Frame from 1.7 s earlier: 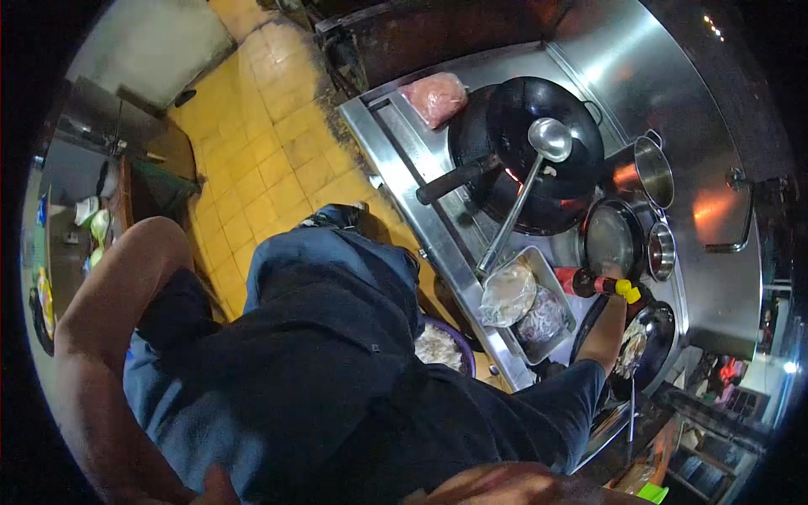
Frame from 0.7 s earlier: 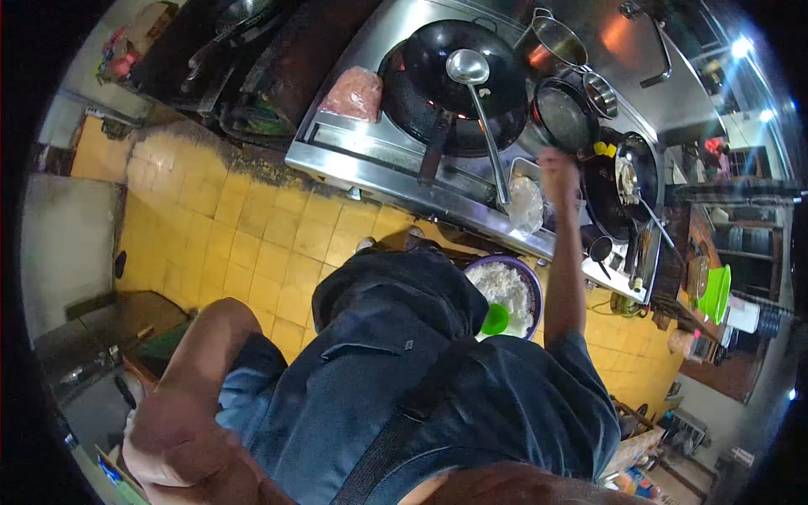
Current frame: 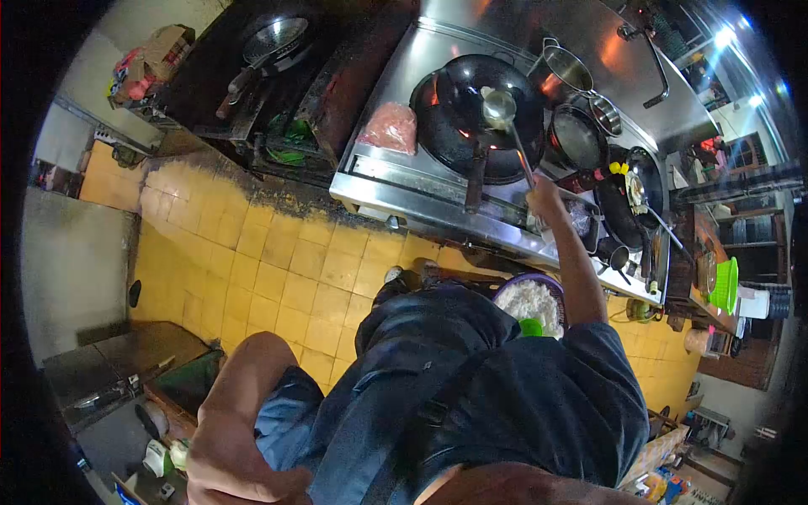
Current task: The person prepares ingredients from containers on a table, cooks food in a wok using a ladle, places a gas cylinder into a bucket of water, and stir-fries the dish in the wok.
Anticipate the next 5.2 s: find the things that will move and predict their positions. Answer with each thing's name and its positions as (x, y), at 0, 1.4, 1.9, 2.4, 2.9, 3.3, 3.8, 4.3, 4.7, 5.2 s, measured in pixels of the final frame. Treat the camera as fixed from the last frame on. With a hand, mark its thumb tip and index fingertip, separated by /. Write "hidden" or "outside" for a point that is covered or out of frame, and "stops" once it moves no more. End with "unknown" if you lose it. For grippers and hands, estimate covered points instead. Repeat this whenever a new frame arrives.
steel ladle with long handle: (516, 141) (514, 126) (530, 121) (530, 129) (513, 125) (534, 124) (524, 159) (522, 135) stops
left hand: outside (508, 314)/(523, 310) (515, 311)/(531, 298) (554, 301)/(555, 295) (421, 261)/(423, 255) (363, 307)/(365, 307) (484, 263)/(484, 261) (510, 277)/(516, 273) (530, 311)/(544, 308) (559, 322)/(564, 322)
right hand: (529, 192)/(528, 180) (545, 178)/(544, 160) (539, 178)/(541, 158) (538, 182)/(539, 169) (535, 179)/(536, 165) (553, 176)/(553, 166) (538, 186)/(540, 167) (548, 191)/(550, 171) (543, 185)/(545, 164) (565, 180)/(559, 161)

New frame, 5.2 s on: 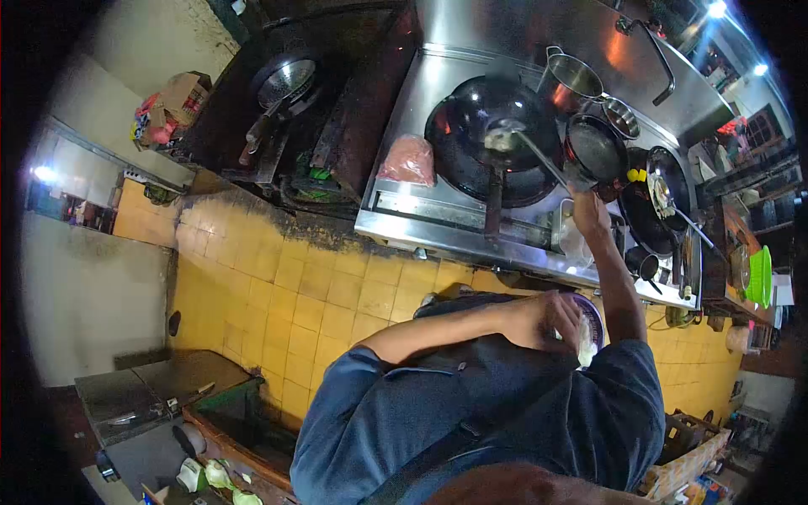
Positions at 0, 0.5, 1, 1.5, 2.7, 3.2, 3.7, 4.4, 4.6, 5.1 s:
steel ladle with long handle: (534, 153) (521, 153) (533, 148) (518, 141) (526, 148) (527, 154) (517, 159) (535, 153) (507, 169) (497, 177)
left hand: (566, 352)/(571, 352) (474, 309)/(481, 300) (401, 343)/(401, 345) (405, 327)/(405, 326) (404, 329)/(403, 328) (408, 328)/(407, 328) (401, 330)/(401, 329) (399, 323)/(402, 321) (396, 325)/(399, 324) (392, 331)/(396, 330)
right hand: (580, 197)/(572, 178) (563, 216)/(562, 192) (539, 198)/(544, 181) (542, 192)/(541, 171) (551, 195)/(548, 174) (549, 208)/(548, 186) (550, 214)/(547, 194) (555, 200)/(553, 192) (530, 212)/(529, 211) (532, 242)/(535, 217)

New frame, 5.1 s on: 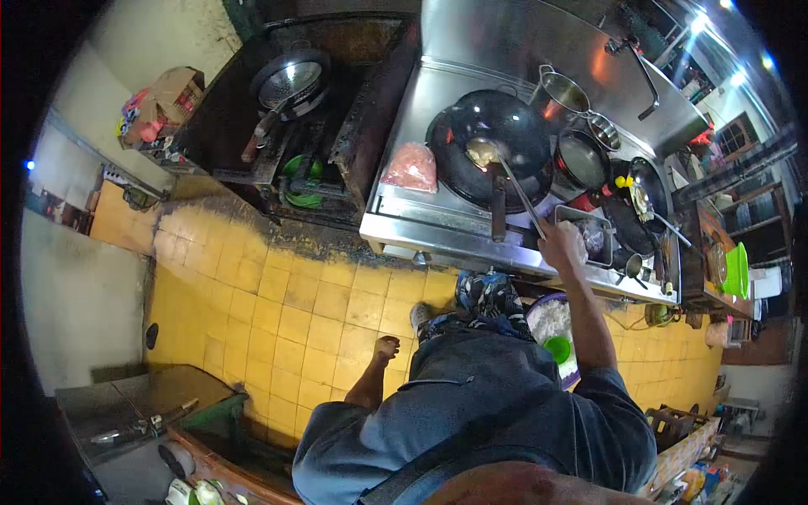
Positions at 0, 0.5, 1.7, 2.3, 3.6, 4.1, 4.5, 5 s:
steel ladle with long handle: (511, 181) (515, 178) (516, 168) (496, 190) (495, 194) (517, 180) (537, 173) (546, 169)
left hand: (394, 336)/(397, 336) (400, 318)/(404, 316) (427, 308)/(430, 307) (448, 254)/(450, 252) (400, 344)/(401, 349) (423, 287)/(420, 288) (505, 207)/(503, 214) (524, 217)/(519, 219)
right hand: (543, 239)/(545, 217) (542, 234)/(546, 218) (550, 210)/(546, 202) (528, 249)/(529, 228) (507, 260)/(513, 234) (528, 239)/(533, 222) (554, 211)/(555, 210) (568, 202)/(571, 206)

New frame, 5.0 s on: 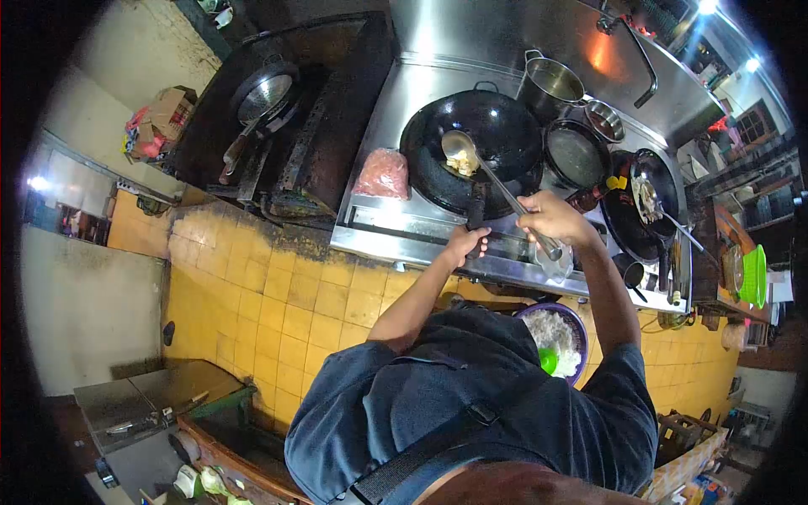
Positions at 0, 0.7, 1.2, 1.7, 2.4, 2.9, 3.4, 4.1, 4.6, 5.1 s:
steel ladle with long handle: (494, 181) (497, 172) (491, 168) (482, 165) (644, 177) (675, 205) (541, 162) (497, 178) (667, 203) (646, 187)
left hand: (489, 229)/(485, 231) (488, 228)/(481, 234) (481, 229)/(474, 231) (468, 235)/(460, 235) (425, 261)/(425, 260) (428, 260)/(428, 261) (427, 264)/(426, 263) (396, 284)/(398, 284) (422, 266)/(422, 266) (416, 279)/(419, 277)
right hand: (521, 219)/(526, 224) (531, 190)/(532, 195) (528, 194)/(530, 198) (513, 189)/(518, 192) (674, 231)/(671, 234) (663, 246)/(665, 238) (573, 227)/(570, 213) (536, 211)/(533, 211) (667, 243)/(664, 239) (644, 223)/(642, 219)

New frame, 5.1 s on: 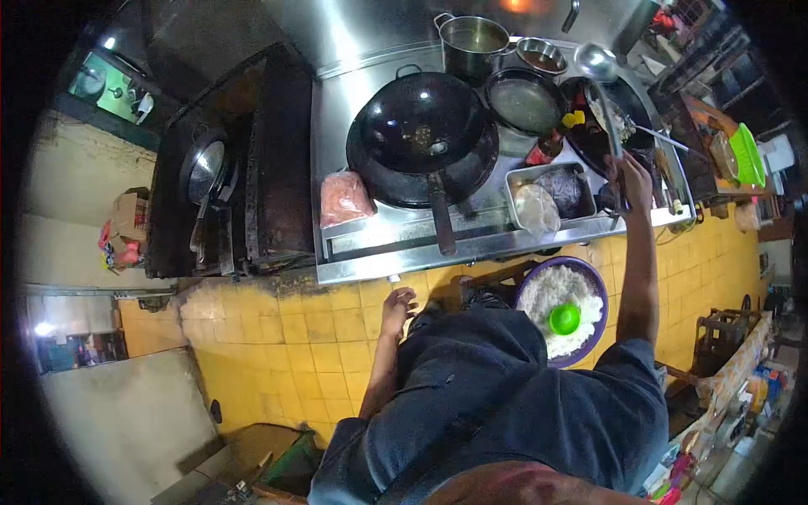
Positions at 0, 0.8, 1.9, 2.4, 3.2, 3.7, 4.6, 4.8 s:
steel ladle with long handle: (606, 114) (444, 161) (436, 163) stops
left hand: (407, 291)/(410, 287) (406, 290)/(408, 289) (541, 343)/(523, 349) (579, 307)/(568, 309) (622, 295)/(615, 298) stops
right hand: (616, 155)/(612, 151) (471, 208)/(471, 191) (652, 370)/(649, 366) (696, 280)/(696, 272) (588, 151)/(585, 134) (553, 139)/(555, 123) (554, 138)/(557, 125) (570, 144)/(568, 130)

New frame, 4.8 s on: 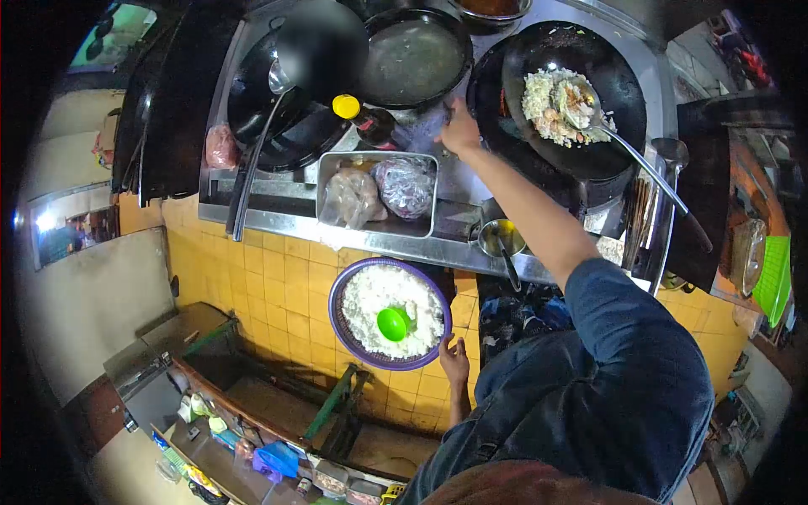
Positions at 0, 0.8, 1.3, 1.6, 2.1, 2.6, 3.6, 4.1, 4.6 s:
steel ladle with dark grip: (633, 155) (633, 155) (605, 162) (594, 152) (612, 169) hidden hidden hidden hidden
small clear plastic bag of food: hidden hidden hidden hidden hidden hidden outside (327, 487) (320, 494)
left hand: (460, 336)/(453, 333) (508, 319)/(502, 311) (576, 293)/(567, 279) (568, 285)/(554, 263) (562, 302)/(547, 279) outside outside outside outside
right hand: (446, 126)/(458, 104) (686, 260)/(684, 258) (634, 263)/(634, 246) (631, 265)/(642, 235) (645, 287)/(654, 260) (584, 253)/(601, 228) outside (318, 487)/(317, 486) (311, 493)/(306, 495)

